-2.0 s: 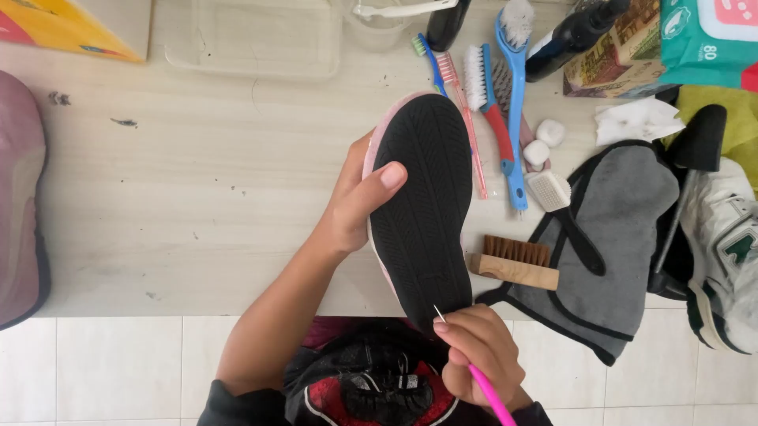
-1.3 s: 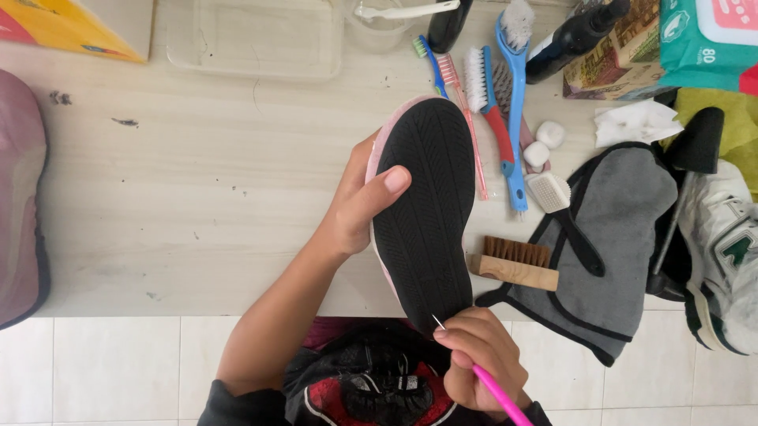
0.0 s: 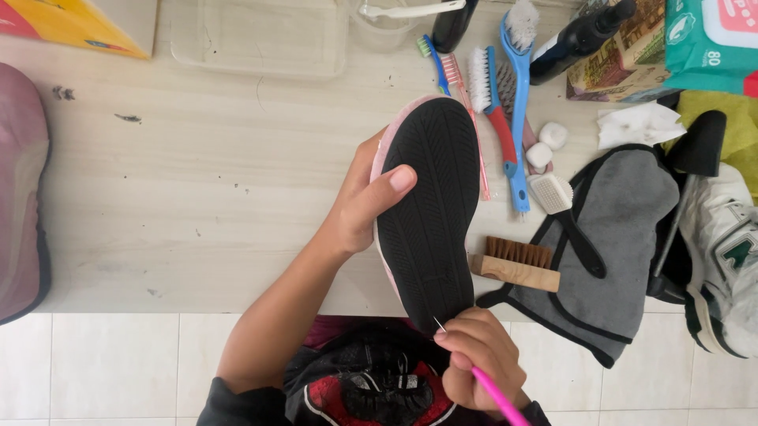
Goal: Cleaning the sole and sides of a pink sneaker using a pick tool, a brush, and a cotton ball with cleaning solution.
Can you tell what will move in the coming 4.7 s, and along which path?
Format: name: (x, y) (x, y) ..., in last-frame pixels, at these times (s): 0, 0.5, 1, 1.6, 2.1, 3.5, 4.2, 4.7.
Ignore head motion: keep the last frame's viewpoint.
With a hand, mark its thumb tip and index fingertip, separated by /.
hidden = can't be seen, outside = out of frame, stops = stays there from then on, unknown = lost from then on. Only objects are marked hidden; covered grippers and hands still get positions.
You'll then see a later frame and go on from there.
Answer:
pink-handled pick tool: (486, 381) (486, 380) (476, 383) (477, 382) (488, 386) (479, 380) (432, 356) (392, 370)
left hand: (413, 171)/(448, 118) (411, 171)/(446, 137) (416, 172)/(462, 122) (415, 172)/(465, 123) (415, 174)/(460, 115) (418, 171)/(468, 121) (441, 225)/(462, 140) (439, 233)/(464, 145)
right hand: (456, 355)/(441, 336) (455, 354)/(442, 342) (454, 358)/(442, 336) (461, 358)/(447, 336) (468, 366)/(452, 348) (464, 356)/(448, 336) (469, 286)/(438, 264) (412, 310)/(391, 284)

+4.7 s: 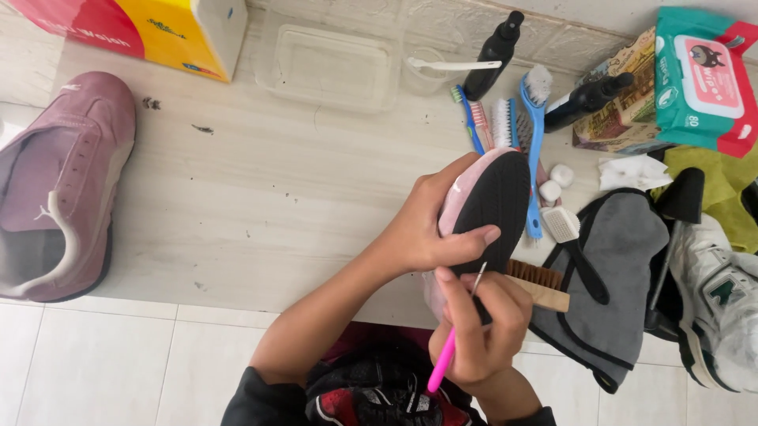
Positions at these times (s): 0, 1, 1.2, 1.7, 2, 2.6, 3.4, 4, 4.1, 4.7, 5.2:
pink sneaker with black sole: (482, 222) (480, 222) (480, 222) (470, 244) (462, 243) (462, 249) (519, 292) (528, 285) (523, 291) (523, 315) (500, 336)
pink-handled pick tool: (451, 342) (448, 337) (450, 343) (607, 290) (596, 276) (584, 251) stops
wooden brush with brown bristles: (535, 286) (535, 286) (535, 286) (535, 286) (535, 286) (535, 286) (571, 310) (422, 396) (545, 345) (485, 365) (541, 331)
left hand: (491, 232)/(511, 166) (490, 229)/(503, 173) (489, 229)/(504, 166) (469, 214)/(496, 161) (456, 205)/(488, 164) (453, 212)/(489, 170) (546, 290)/(566, 236) (559, 306)/(559, 236) (561, 307)/(560, 228) (523, 286)/(573, 245) (520, 291)/(564, 256)
right hand: (465, 296)/(447, 273) (468, 292)/(446, 267) (462, 291)/(443, 267) (613, 268)/(601, 251) (619, 277)/(610, 260) (551, 304)/(553, 276) (599, 333)/(606, 308) (414, 414)/(422, 414) (556, 398)/(560, 349) outside/(482, 368) (496, 347)/(563, 298)

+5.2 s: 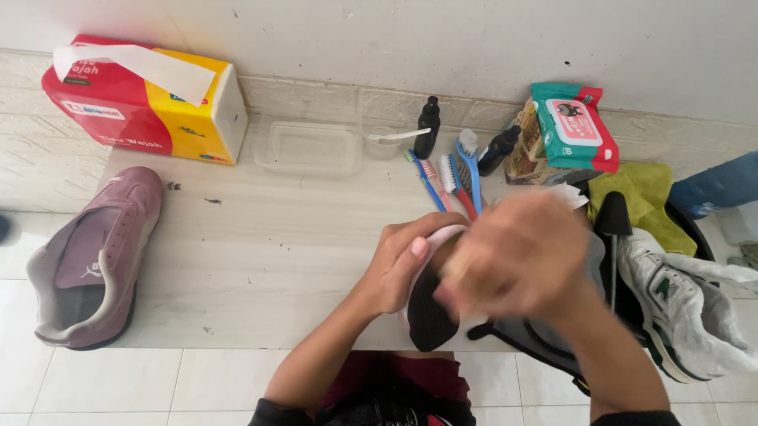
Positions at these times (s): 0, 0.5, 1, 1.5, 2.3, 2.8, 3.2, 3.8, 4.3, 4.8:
pink sneaker with black sole: (429, 284) (437, 261) (430, 277) (423, 270) (359, 310) (340, 260) (333, 269) (339, 269) (354, 273) (362, 280)
wooden brush with brown bristles: (456, 278) (433, 295) (460, 267) (429, 343) (471, 283) (477, 287) (449, 334) (435, 346) (478, 286) (468, 297)
left hand: (424, 240)/(468, 231) (425, 242)/(468, 231) (432, 236)/(464, 205) (413, 225)/(445, 217) (217, 354)/(244, 288) (342, 277)/(353, 241) (296, 298)/(327, 236) (296, 285)/(354, 242) (297, 258)/(353, 232) (311, 256)/(363, 239)
right hand: (429, 294)/(464, 253) (448, 316)/(448, 314) (442, 295)/(472, 248) (422, 352)/(424, 361) (471, 302)/(439, 281) (449, 302)/(477, 274) (431, 352)/(454, 338) (412, 360)/(424, 364) (484, 301)/(477, 271) (466, 321)/(468, 278)

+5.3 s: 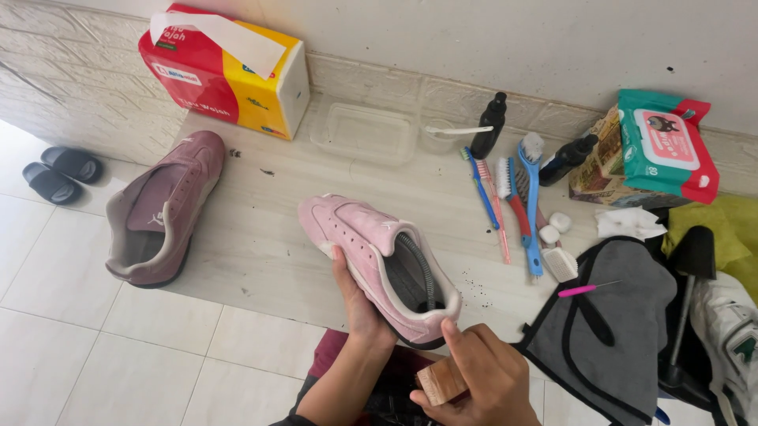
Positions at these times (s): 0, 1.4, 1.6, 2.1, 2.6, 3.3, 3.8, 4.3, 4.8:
pink sneaker with black sole: (379, 267) (328, 267) (344, 262) (344, 253) (345, 249) (336, 267) (321, 272) (315, 276) (343, 248)
wooden brush with brown bristles: (441, 382) (461, 301) (474, 307) stops
white-headed brush with black handle: (578, 292) (578, 292) (578, 292) (570, 279) (596, 249) (496, 247) (447, 262) (464, 251) (510, 249)
left hand: (333, 249)/(381, 224) (299, 289)/(349, 241) (313, 280)/(359, 237) (327, 271)/(364, 238) (373, 283)/(382, 250) (425, 293)/(405, 262) (416, 291)/(389, 267) (409, 294)/(386, 269) (405, 287)/(385, 239)
right hand: (409, 389)/(449, 321) (449, 309)/(470, 300) (493, 289)/(501, 272) (554, 278)/(576, 278) (587, 248)/(589, 235) (497, 230)/(479, 244) (451, 252)/(457, 255) (458, 233)/(470, 251) (498, 233)/(516, 250)

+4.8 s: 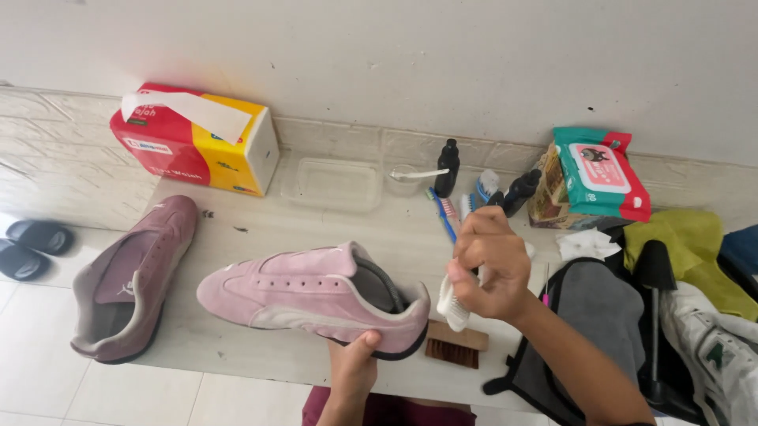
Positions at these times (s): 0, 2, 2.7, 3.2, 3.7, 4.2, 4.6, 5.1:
pink sneaker with black sole: (314, 296) (295, 307) (303, 301) (340, 300) (339, 303) (357, 303) (370, 303) (367, 297)
white-headed brush with black handle: (464, 282) (418, 392) (483, 348) (453, 317) (445, 309) (451, 327) (440, 335) (429, 334)
left hand: (377, 329)/(356, 283) (372, 340)/(346, 293) (387, 333)/(352, 291) (390, 343)/(376, 289) (386, 353)/(379, 293) (359, 346)/(398, 305) (340, 338)/(389, 294) (418, 317)/(326, 301)
right hand: (451, 268)/(469, 282) outside (493, 375)/(475, 377) (439, 342)/(450, 328) (442, 311)/(443, 320) (423, 325)/(393, 324) (417, 327)/(410, 323) (405, 318)/(408, 317)

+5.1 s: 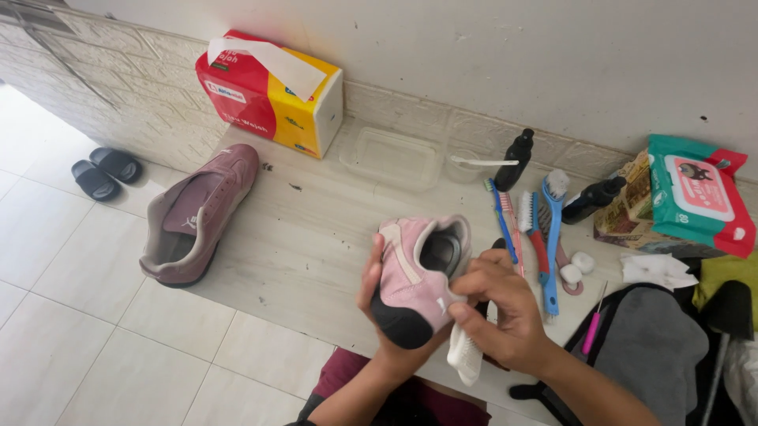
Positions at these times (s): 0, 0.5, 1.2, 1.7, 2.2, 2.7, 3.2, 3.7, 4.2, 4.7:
pink sneaker with black sole: (417, 278) (428, 289) (424, 289) (412, 291) (410, 291) (430, 275) (446, 278) (448, 278) (440, 271) (429, 270)
white-headed brush with black handle: (477, 328) (483, 322) (479, 320) (477, 282) (480, 278) (547, 257) (532, 268) (520, 284) (537, 290) (511, 296)
left hand: (465, 308)/(377, 273) (437, 338)/(411, 299) (429, 343)/(410, 302) (452, 330)/(381, 301) (446, 325)/(375, 300) (401, 268)/(391, 193) (444, 269)/(436, 213) (445, 273)/(440, 215) (423, 254)/(425, 203) (409, 253)/(418, 204)
right hand: (452, 306)/(454, 306) (476, 325)/(481, 330) (487, 313)/(497, 327) (474, 253)/(488, 280) (486, 250)/(491, 275) (538, 282)/(535, 243) (484, 312)/(535, 254) (471, 329)/(515, 270) (536, 306)/(491, 253) (512, 337)/(461, 265)

